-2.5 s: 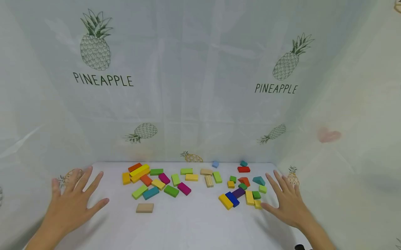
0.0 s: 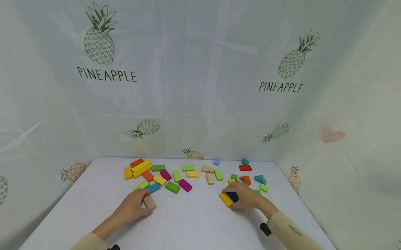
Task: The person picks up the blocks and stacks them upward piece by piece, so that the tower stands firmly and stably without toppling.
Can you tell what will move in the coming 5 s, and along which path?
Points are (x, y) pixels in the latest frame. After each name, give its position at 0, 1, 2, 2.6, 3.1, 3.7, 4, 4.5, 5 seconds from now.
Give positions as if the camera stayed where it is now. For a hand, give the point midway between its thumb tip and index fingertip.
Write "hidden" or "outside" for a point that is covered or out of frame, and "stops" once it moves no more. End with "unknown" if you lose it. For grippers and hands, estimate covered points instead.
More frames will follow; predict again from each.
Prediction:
plain wooden block: (150, 202) (162, 207) (183, 213) stops
yellow rectangular block: (226, 199) (217, 202) (199, 212) (194, 211) stops
left hand: (151, 206) (163, 212) (186, 217) (188, 217) stops
right hand: (227, 203) (216, 207) (196, 218) (193, 216) (194, 217) (195, 215) (216, 204) (233, 202) (232, 204)

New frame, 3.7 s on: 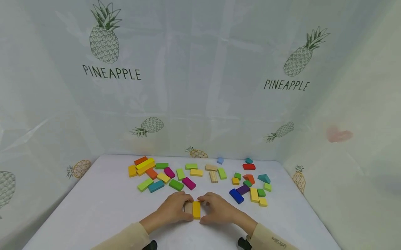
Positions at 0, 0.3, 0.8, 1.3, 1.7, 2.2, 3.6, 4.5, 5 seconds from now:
dark blue rectangular block: (236, 196) (236, 196) (236, 197) (235, 199) (224, 203) (211, 208) (202, 209) stops
right hand: (199, 213) (219, 203) (237, 201) (235, 203) (223, 208) (209, 213) (199, 214) (214, 184) (211, 180)

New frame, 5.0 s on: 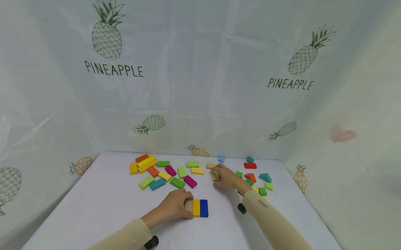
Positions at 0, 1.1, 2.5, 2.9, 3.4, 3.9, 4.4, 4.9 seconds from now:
striped wooden block: (215, 176) (218, 192) (212, 208) stops
green rectangular block: (177, 183) (177, 183) (177, 183) (177, 183) (177, 183) (179, 184) (180, 186) (189, 192)
left hand: (194, 212) (194, 213) (194, 213) (195, 212) (183, 189) (178, 187) (179, 189) (188, 194)
right hand: (212, 179) (216, 196) (207, 213) stops

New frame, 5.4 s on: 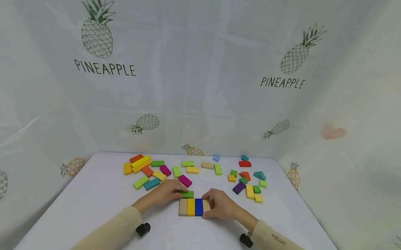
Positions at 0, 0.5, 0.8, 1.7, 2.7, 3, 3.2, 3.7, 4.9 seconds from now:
light green rectangular block: (218, 169) (218, 169) (218, 169) (218, 169) (217, 169) (217, 169) (217, 171) (209, 184) (201, 195)
left hand: (186, 197) (186, 197) (187, 199) (190, 209) stops
right hand: (202, 211) (202, 211) (202, 211) (202, 211) (217, 171) (219, 172) (219, 175) (211, 186) (200, 200)

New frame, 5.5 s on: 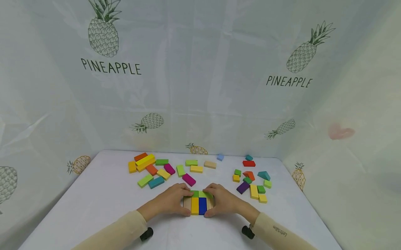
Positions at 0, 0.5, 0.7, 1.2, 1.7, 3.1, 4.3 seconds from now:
magenta rectangular block: (189, 180) (189, 180) (189, 180) (189, 180) (190, 181) (190, 206) (191, 215)
left hand: (194, 208) (193, 206) (193, 204) (187, 180) (188, 181) (188, 209) (191, 218)

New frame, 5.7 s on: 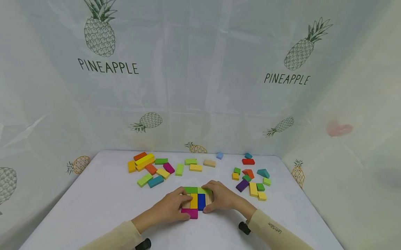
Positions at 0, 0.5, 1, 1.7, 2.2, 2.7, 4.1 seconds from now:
light wooden block: (210, 163) (210, 163) (210, 163) (210, 163) (208, 163) (208, 166) (212, 210)
right hand: (201, 202) (201, 202) (202, 198) (213, 165) (211, 166) (212, 169) (215, 215)

